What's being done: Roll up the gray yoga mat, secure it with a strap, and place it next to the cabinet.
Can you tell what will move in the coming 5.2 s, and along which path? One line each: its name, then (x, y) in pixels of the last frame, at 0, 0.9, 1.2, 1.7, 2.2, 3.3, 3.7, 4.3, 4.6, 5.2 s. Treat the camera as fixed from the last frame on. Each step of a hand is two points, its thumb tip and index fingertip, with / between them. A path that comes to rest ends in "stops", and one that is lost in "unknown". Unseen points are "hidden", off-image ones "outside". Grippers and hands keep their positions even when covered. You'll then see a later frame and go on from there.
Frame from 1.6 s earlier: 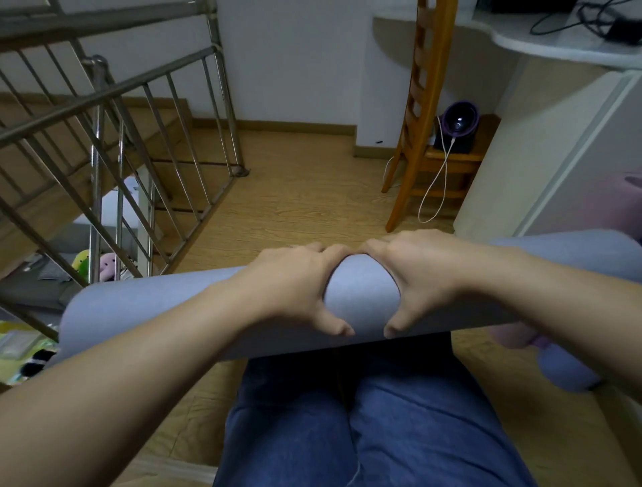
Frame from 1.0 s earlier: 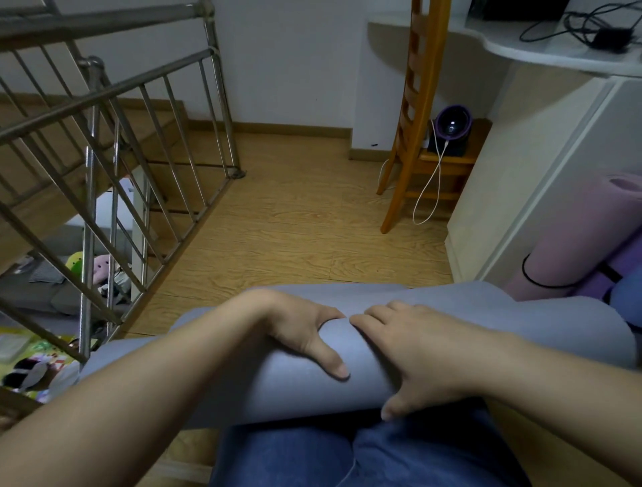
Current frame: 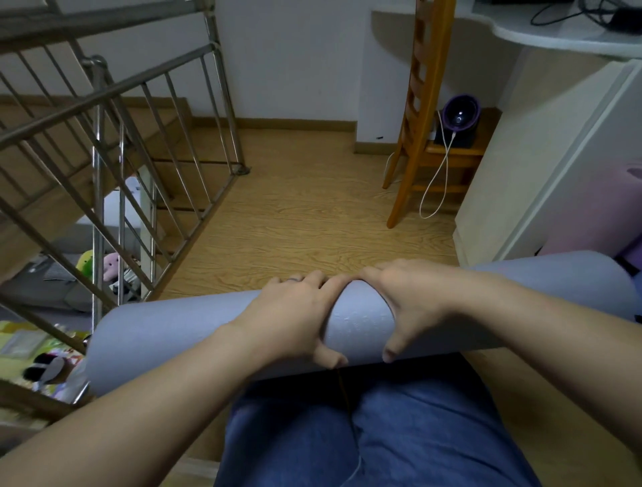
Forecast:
gray yoga mat: (359, 323) (362, 350) (353, 337) (354, 329) (355, 353) (360, 356) (361, 342) (362, 315) (353, 308) (363, 351)
left hand: (350, 353)/(358, 265) (349, 380)/(350, 293) (340, 363)/(340, 284) (341, 366)/(343, 281) (344, 388)/(355, 324) (344, 389)/(347, 330) (353, 386)/(355, 309) (355, 317)/(350, 272) (345, 352)/(345, 265) (357, 402)/(359, 314)
right hand: (380, 361)/(355, 286) (380, 385)/(351, 313) (366, 390)/(341, 288) (374, 368)/(340, 289) (378, 400)/(352, 324) (391, 419)/(356, 330) (385, 396)/(350, 324) (363, 358)/(359, 294) (355, 362)/(350, 274) (370, 410)/(355, 318)

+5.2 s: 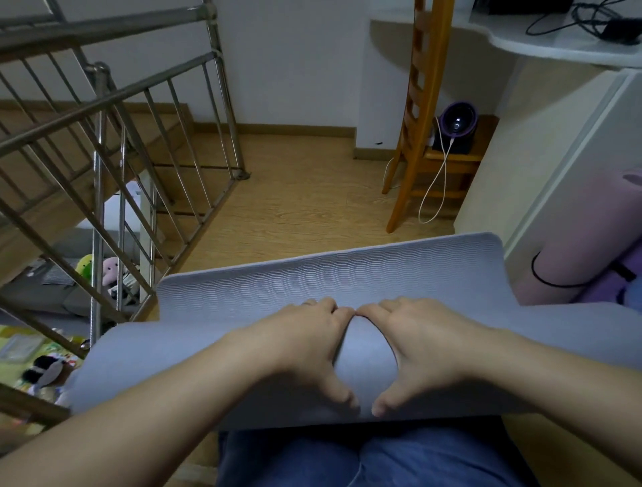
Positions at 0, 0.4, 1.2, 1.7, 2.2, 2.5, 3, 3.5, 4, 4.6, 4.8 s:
gray yoga mat: (363, 353) (365, 341) (350, 305) (349, 283) (366, 273) (377, 221) (378, 204) (403, 235) (419, 218) (421, 222) (416, 227)
left hand: (358, 404)/(359, 317) (370, 383)/(366, 286) (347, 325)/(341, 257) (332, 296)/(338, 299) (301, 288)/(303, 287) (319, 216)/(320, 215) (343, 188)/(353, 199) (382, 216)/(389, 222) (399, 157)/(407, 199) (435, 164)/(424, 177) (428, 173)/(415, 188)
right hand: (370, 412)/(355, 321) (365, 367)/(348, 309) (347, 348)/(340, 268) (329, 293)/(337, 248) (345, 273)/(354, 221) (366, 204)/(379, 180) (410, 179)/(397, 202) (428, 220)/(423, 225) (464, 167)/(447, 193) (431, 196)/(436, 197) (424, 199)/(432, 197)

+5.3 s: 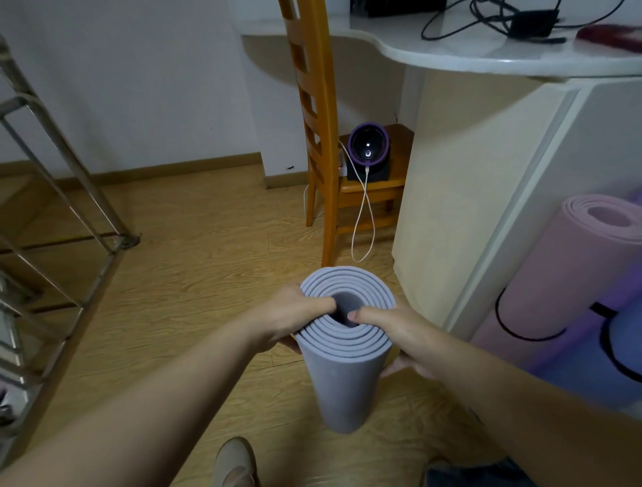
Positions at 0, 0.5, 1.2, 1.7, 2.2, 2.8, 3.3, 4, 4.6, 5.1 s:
gray yoga mat: (345, 363) (382, 390) outside outside outside outside (453, 422) (419, 442) (429, 443) (436, 421)
black elastic strap: hidden hidden hidden hidden hidden hidden outside (519, 469) (554, 477) (494, 474)
left hand: (339, 311)/(334, 304) (436, 370)/(417, 324) unknown
right hand: (346, 319)/(360, 301) (438, 412)/(436, 343) unknown

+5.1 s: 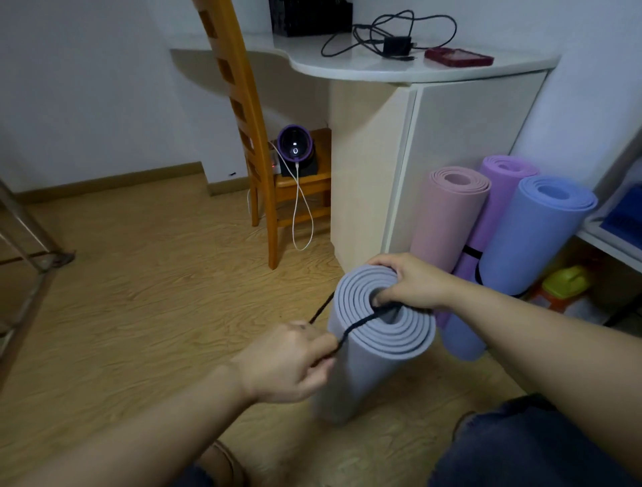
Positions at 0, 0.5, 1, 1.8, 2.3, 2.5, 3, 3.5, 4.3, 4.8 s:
gray yoga mat: (366, 359) (353, 334) (348, 334) (329, 306) (329, 306) (329, 306) (329, 306) (337, 321) (376, 333) (469, 292)
black elastic strap: (356, 323) (374, 325) (347, 286) (333, 301) (329, 295) (328, 309) (337, 331) (334, 367) (390, 373) (390, 373)
left hand: (333, 360)/(324, 362) (382, 372)/(369, 346) (346, 303)/(323, 313) (325, 302)/(296, 315) (327, 306)/(303, 311) (327, 313)/(307, 324) (321, 333)/(320, 327) (322, 223)/(322, 235) (403, 251)/(380, 247) (508, 213)/(493, 201)
right hand: (370, 302)/(359, 274) (353, 283)/(352, 263) (360, 262)/(369, 242) (362, 317)/(367, 308) (339, 292)/(357, 306) (338, 307)/(345, 315) (347, 318)/(356, 328) (356, 353)/(362, 355) (396, 304)/(406, 261) (507, 252)/(522, 222)

